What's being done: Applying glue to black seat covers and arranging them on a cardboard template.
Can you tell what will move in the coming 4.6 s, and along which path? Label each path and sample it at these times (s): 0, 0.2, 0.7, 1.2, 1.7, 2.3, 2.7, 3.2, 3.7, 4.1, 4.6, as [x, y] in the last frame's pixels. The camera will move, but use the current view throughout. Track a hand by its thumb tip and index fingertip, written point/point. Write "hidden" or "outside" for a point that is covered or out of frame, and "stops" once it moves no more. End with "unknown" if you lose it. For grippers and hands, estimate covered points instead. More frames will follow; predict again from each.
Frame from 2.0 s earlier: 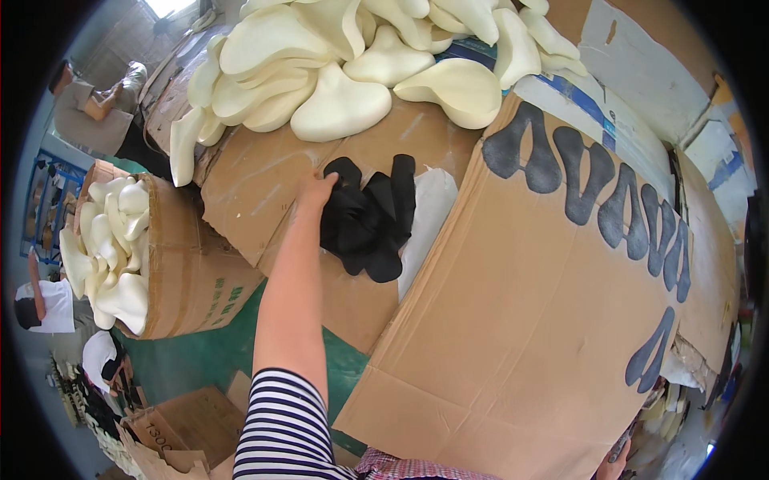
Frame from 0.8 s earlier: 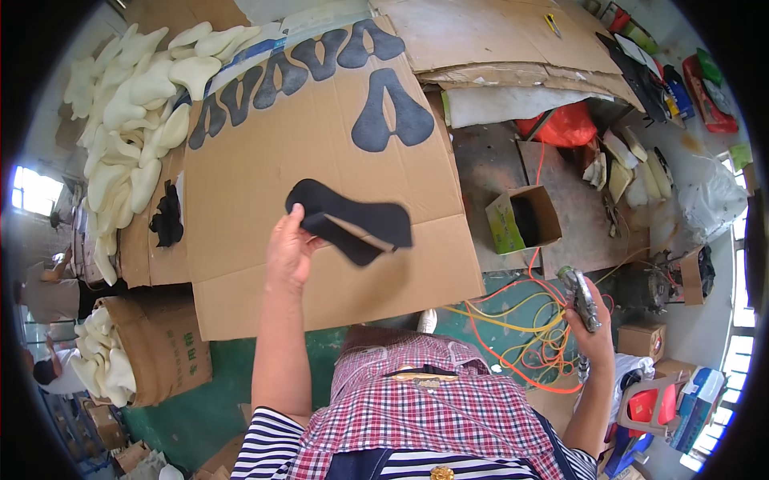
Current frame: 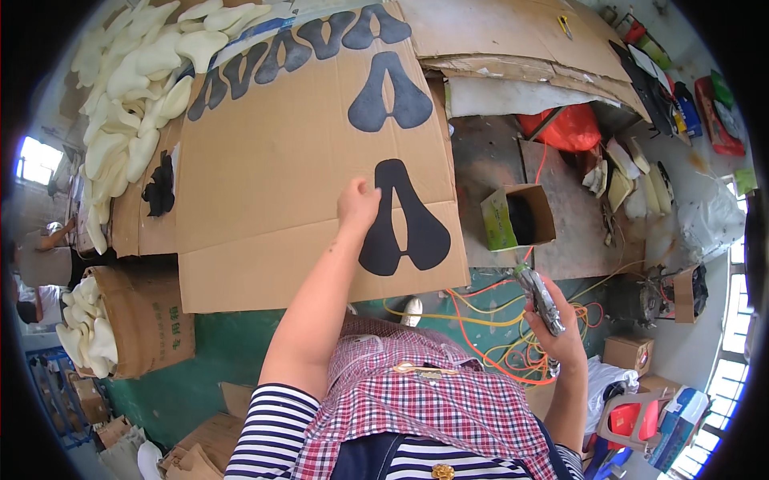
metal glue spray gun: [541, 299] [544, 301] [546, 314] [541, 317] [559, 377] [551, 353] [558, 347] [587, 351] [581, 357] [581, 358] [588, 340]
black seat cover: [401, 222] [406, 224] [403, 231] [416, 205] stops
left hand: [376, 189]/[365, 182] [376, 221]/[365, 208] [397, 168]/[400, 165] [407, 175]/[406, 159] [432, 257]/[430, 227] [432, 257]/[430, 229] unknown
right hand: [530, 314]/[537, 278] [532, 317]/[543, 280] [538, 331]/[546, 292] [532, 333]/[540, 295] [539, 397]/[559, 351] [534, 378]/[546, 331] [538, 372]/[551, 326] [565, 376]/[585, 326] [561, 388]/[577, 335] [562, 387]/[576, 333] [569, 370]/[581, 316]

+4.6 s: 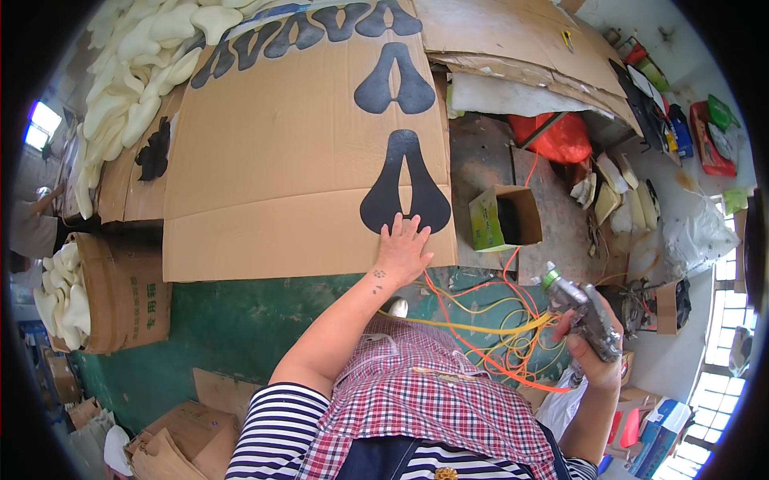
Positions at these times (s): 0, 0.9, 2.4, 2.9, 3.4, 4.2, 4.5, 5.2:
metal glue spray gun: [585, 312] [595, 311] [595, 301] [596, 333] [601, 339] [599, 331] [587, 334] [593, 316]
left hand: [428, 256]/[425, 228] [429, 262]/[427, 234] [390, 230]/[394, 226] [389, 233]/[395, 225] [391, 230]/[394, 227] [389, 235]/[393, 226] [390, 239]/[393, 230] [389, 252]/[392, 238]
right hand: [568, 342]/[577, 290] [578, 342]/[584, 289] [580, 332]/[583, 280] [582, 364]/[591, 313] [585, 369]/[594, 321] [579, 362]/[591, 308] [570, 364]/[580, 313] [574, 344]/[586, 291]

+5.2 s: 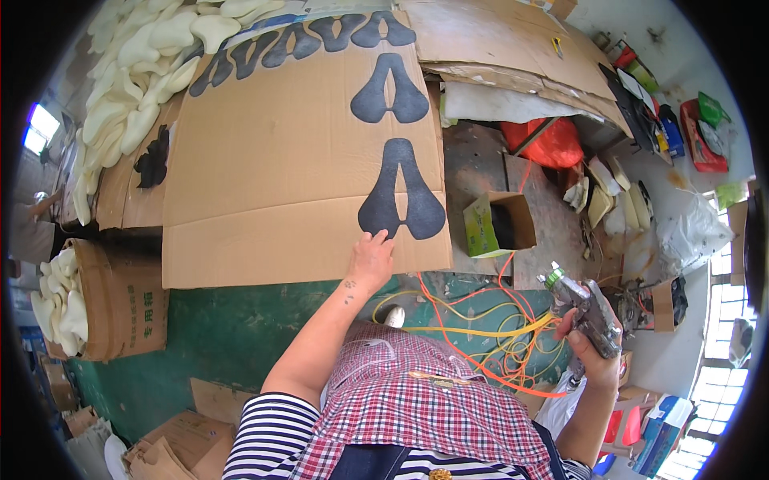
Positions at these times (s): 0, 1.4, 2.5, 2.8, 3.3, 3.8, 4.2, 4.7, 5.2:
metal glue spray gun: [588, 310] [557, 325] [574, 340] [599, 329] [583, 348] [562, 340] [572, 338] [580, 328] [581, 336]
left hand: [387, 258]/[389, 244] [360, 290]/[361, 282] [326, 326]/[323, 323] [326, 327]/[324, 323] [327, 325]/[325, 323] [324, 329]/[321, 326] [309, 314]/[309, 313] [233, 284]/[249, 280] [246, 278]/[252, 281]
right hand: [570, 338]/[580, 287] [545, 360]/[547, 305] [561, 371]/[565, 320] [583, 359]/[592, 309] [568, 381]/[575, 329] [547, 376]/[549, 324] [558, 372]/[562, 319] [560, 358]/[573, 304] [558, 364]/[577, 309]

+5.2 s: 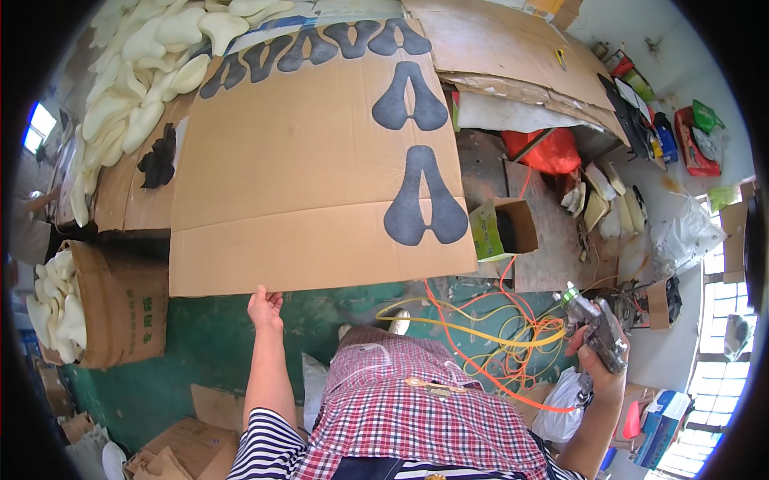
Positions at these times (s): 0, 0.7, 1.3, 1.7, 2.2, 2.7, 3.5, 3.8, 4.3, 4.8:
metal glue spray gun: [597, 326] [563, 370] [442, 247] [345, 238] [304, 234] [388, 241] [503, 250] [495, 244] [467, 252] [443, 265]
black seat cover: hidden hidden hidden [154, 179] [139, 172] [195, 146] [302, 75] [330, 49] [338, 124] [346, 111]
left hand: [258, 283]/[264, 286] [284, 294]/[293, 302] [213, 265]/[214, 264] [160, 208]/[155, 206] [118, 194]/[117, 190] [174, 125]/[178, 123] [298, 52]/[303, 48] [330, 83]/[337, 81] [344, 94]/[347, 91] [360, 80]/[360, 80]
right hand: [581, 351]/[592, 304] [540, 403]/[561, 348] [434, 271]/[429, 244] [339, 259]/[337, 233] [293, 252]/[298, 228] [382, 268]/[377, 230] [490, 270]/[496, 237] [484, 265]/[490, 232] [457, 272]/[460, 242] [432, 285]/[434, 253]

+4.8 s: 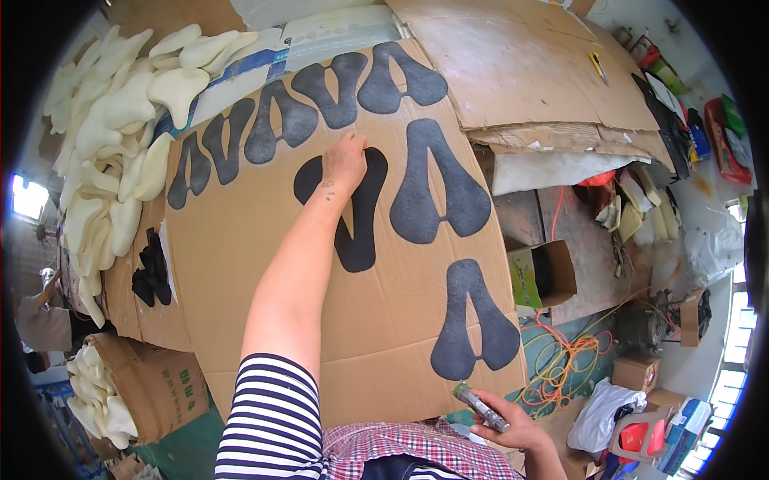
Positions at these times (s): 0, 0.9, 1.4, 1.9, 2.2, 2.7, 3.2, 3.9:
metal glue spray gun: [482, 408] [515, 410] [507, 408] [534, 402] [537, 400] [529, 393] [528, 397] [566, 391]
left hand: [360, 148]/[360, 146] [370, 221]/[365, 193] [382, 175]/[371, 149] [373, 192]/[362, 164] [384, 234]/[376, 205] [389, 236]/[381, 207] stops
right hand: [469, 431]/[473, 393] [502, 433]/[508, 396] [494, 430]/[502, 393] [518, 428]/[530, 384] [518, 433]/[536, 374] [498, 425]/[520, 364] [507, 431]/[528, 362] [540, 428]/[569, 358]

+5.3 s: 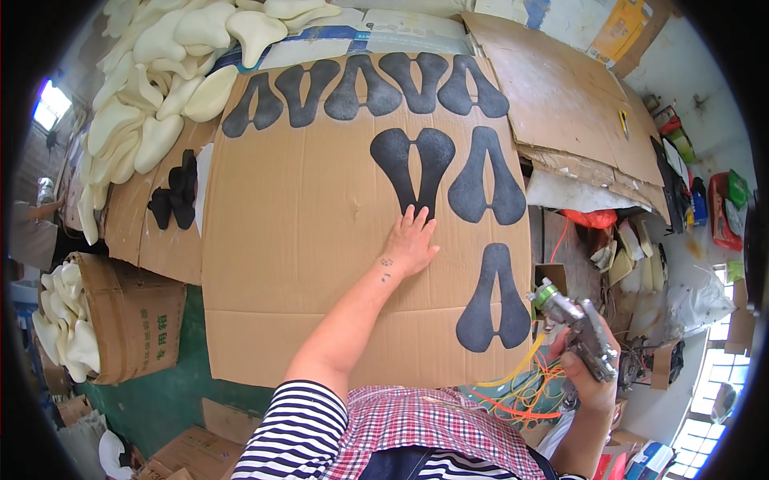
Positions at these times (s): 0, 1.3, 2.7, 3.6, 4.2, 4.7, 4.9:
metal glue spray gun: [580, 328] [595, 327] [585, 341] [604, 328] [593, 329] [585, 318] [582, 321]
left hand: [434, 250]/[431, 221] [431, 264]/[428, 234] [306, 283]/[307, 276] [328, 287]/[329, 283] stops
right hand: [565, 358]/[578, 304] [578, 357]/[591, 306] [563, 375]/[575, 321] [586, 354]/[598, 307] [577, 353]/[590, 303] [564, 353]/[577, 295] [562, 355]/[574, 296]

